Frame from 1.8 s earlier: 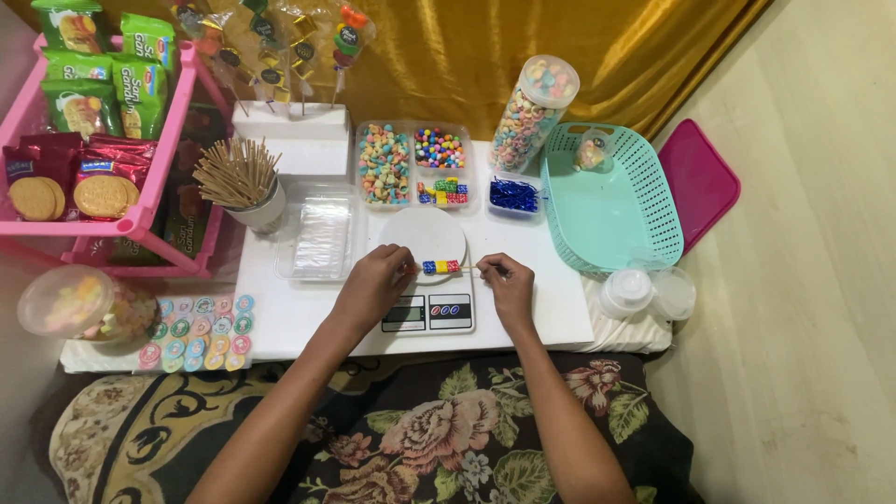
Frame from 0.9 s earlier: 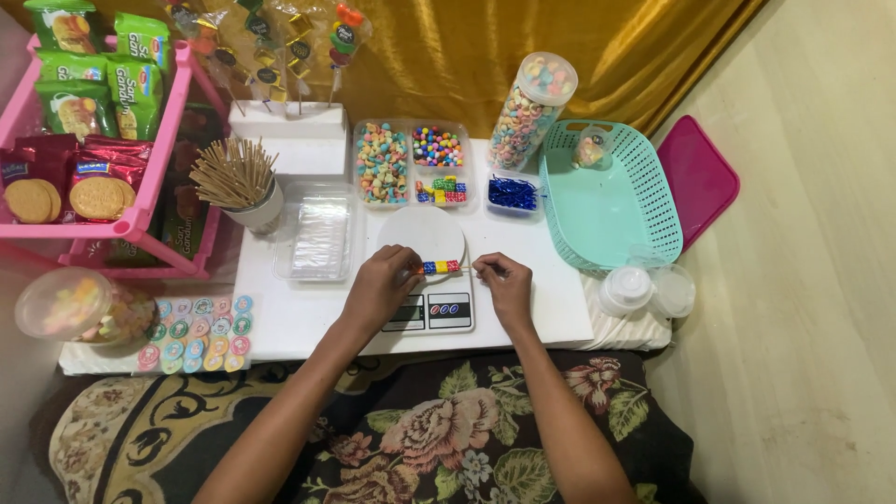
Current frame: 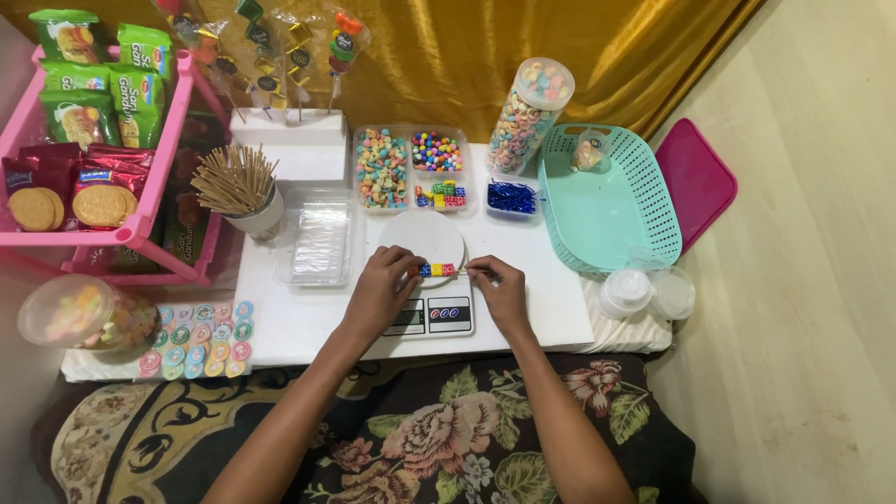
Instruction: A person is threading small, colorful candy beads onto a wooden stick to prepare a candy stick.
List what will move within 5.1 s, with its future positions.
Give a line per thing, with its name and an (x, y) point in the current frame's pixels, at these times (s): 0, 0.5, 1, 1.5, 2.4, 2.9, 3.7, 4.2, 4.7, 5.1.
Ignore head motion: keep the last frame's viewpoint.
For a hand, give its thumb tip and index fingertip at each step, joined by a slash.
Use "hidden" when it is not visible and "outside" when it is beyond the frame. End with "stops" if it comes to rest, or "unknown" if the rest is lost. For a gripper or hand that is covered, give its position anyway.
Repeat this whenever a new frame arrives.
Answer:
small clear plastic bag: hidden hidden hidden hidden hidden hidden (314, 263) (313, 261) (342, 262) (413, 298)
left hand: (418, 277)/(424, 264) (413, 276)/(423, 262) (420, 276)/(426, 265) (435, 276)/(440, 265) (371, 270)/(379, 246) (313, 288)/(328, 266) (311, 276)/(313, 272) (301, 265)/(308, 260) (345, 258)/(346, 253) (406, 297)/(405, 287)
right hand: (467, 271)/(463, 268) (470, 270)/(466, 270) (468, 271)/(465, 272) (467, 272)/(463, 272) (472, 270)/(467, 270) (470, 269)/(465, 270) (471, 272)/(466, 271) (472, 272)/(468, 270) (489, 259)/(487, 246) (421, 309)/(424, 307)

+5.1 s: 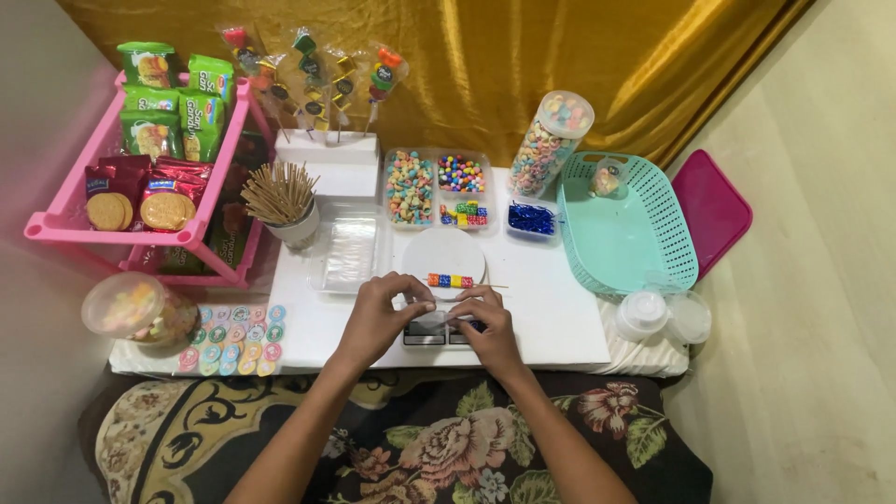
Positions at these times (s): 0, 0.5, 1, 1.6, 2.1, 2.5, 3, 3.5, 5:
small clear plastic bag: (437, 311) (442, 305) (443, 300) (455, 298) (457, 309) (457, 310) (455, 319) (458, 312) (440, 320)
left hand: (430, 309)/(430, 299) (417, 299)/(417, 295) (414, 290)/(417, 289) (451, 317)/(444, 313) (446, 320)/(448, 319) (451, 319)/(444, 321) (439, 327)/(432, 330) (453, 337)/(461, 330) (434, 312)/(437, 302)
right hand: (444, 322)/(447, 320) (455, 312)/(459, 314) (466, 303)/(464, 311) (444, 325)/(450, 309) (467, 311)/(458, 316) (449, 326)/(463, 301) (467, 319)/(464, 300) (469, 314)/(467, 310) (450, 326)/(440, 320)

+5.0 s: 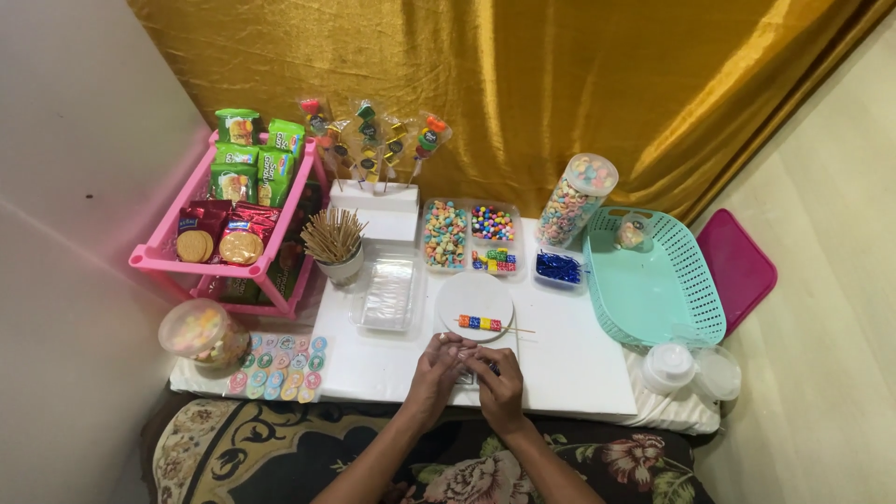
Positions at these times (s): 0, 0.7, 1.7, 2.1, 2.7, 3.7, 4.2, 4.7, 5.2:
wooden stick with colorful cube beads: (484, 323) (484, 323) (482, 325) (489, 324) (515, 321) (486, 327) stops
small clear plastic bag: (463, 358) (463, 344) (449, 346) (443, 339) (440, 327) (462, 322) (461, 323) (467, 322) (471, 324)
left hand: (458, 350)/(461, 340) (460, 351)/(459, 325) (432, 338)/(445, 346) (425, 332)/(436, 337) (419, 326)/(428, 325) (455, 326)/(468, 312) (445, 333)/(419, 299) (427, 330)/(437, 329) (445, 341)/(447, 313)
right hand: (473, 365)/(463, 357) (492, 352)/(491, 343) (515, 336)/(518, 318) (525, 337)/(521, 331) (551, 329)/(548, 329) (521, 334)/(519, 336) stops

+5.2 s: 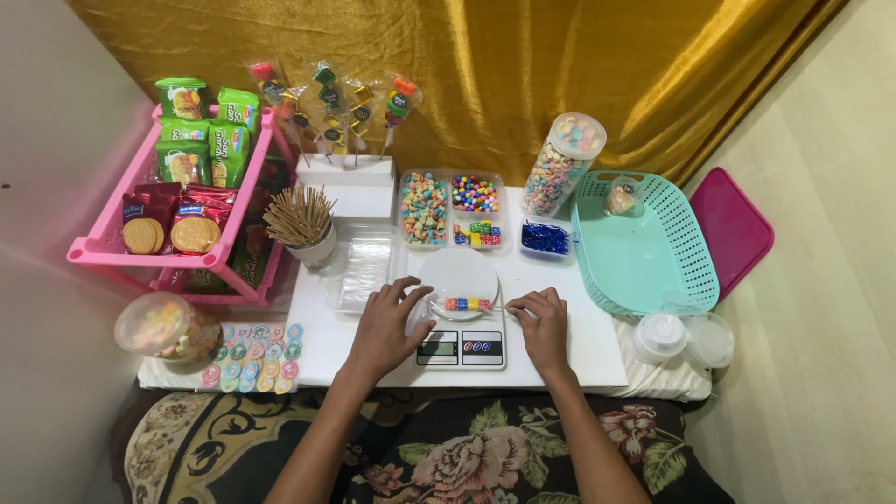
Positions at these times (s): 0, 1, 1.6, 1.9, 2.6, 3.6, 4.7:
wooden stick with colorful cube beads: (470, 304) (466, 303) (456, 301) (453, 300) (454, 301) (450, 298) (442, 298)
small clear plastic bag: (456, 302) (452, 300) (448, 298) (448, 297) (453, 298) (446, 292) (440, 294)
left hand: (430, 321)/(430, 292) (412, 310)/(417, 296) (426, 313)/(428, 294) (427, 312)/(427, 290) (439, 317)/(450, 292) (469, 342)/(473, 304) (472, 342)/(471, 300)
right hand: (509, 307)/(506, 311) (518, 308)/(512, 305) (508, 310)/(503, 307) (505, 310)/(500, 307) (501, 308)/(496, 300) (468, 320)/(473, 309) (499, 308)/(495, 305)

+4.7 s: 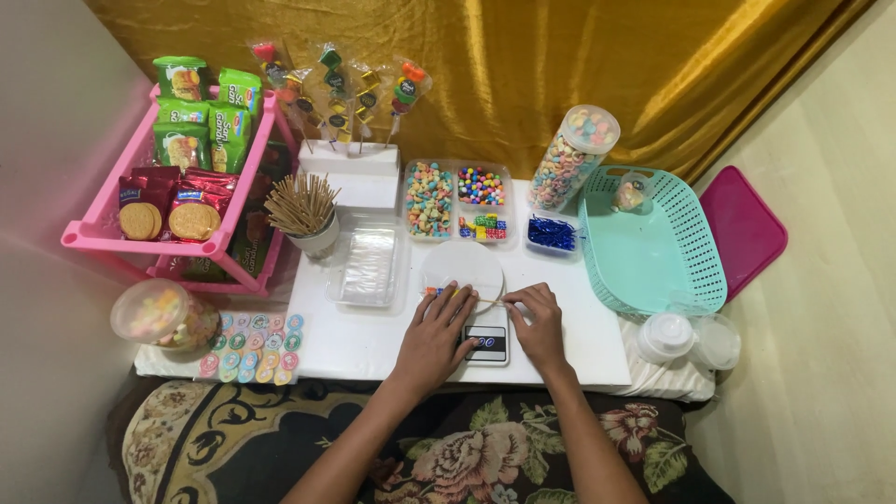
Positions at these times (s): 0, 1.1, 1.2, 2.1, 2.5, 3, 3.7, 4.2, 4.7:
left hand: (479, 338)/(479, 295) (479, 338)/(475, 299) (479, 339)/(476, 301) (479, 341)/(474, 301) (479, 341)/(474, 302) (480, 340)/(475, 301) (477, 333)/(474, 305) (477, 333)/(475, 301) (436, 296)/(424, 286)
right hand: (506, 304)/(502, 301) (482, 302)/(479, 300) (481, 302)/(480, 299) (479, 306)/(476, 305) (478, 309)/(476, 302) (480, 308)/(477, 305) (476, 314)/(477, 313) (478, 311)/(478, 312) (484, 314)/(482, 317)

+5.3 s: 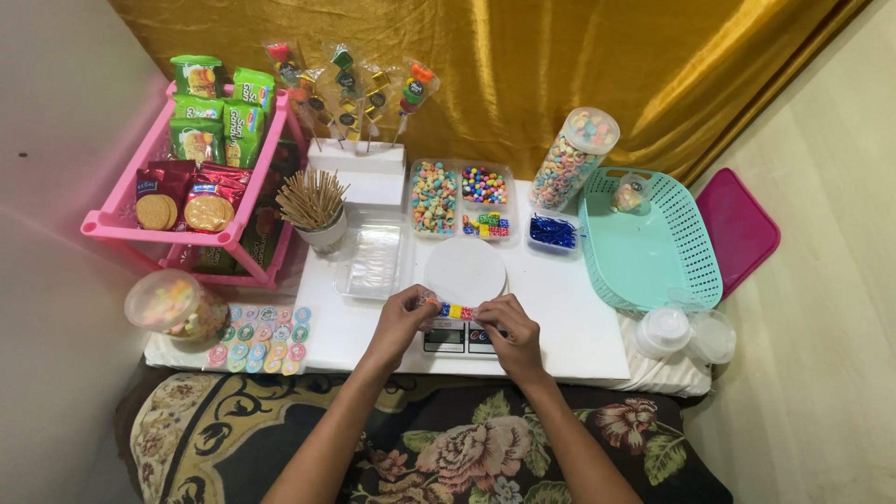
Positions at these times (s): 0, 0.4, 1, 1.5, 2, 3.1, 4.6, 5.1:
left hand: (440, 307)/(441, 309) (437, 314)/(438, 309) (444, 320)/(445, 320) (447, 321)/(447, 317) (447, 322)/(447, 318) (450, 327)/(447, 316) (468, 316)/(461, 311) (468, 321)/(460, 311)

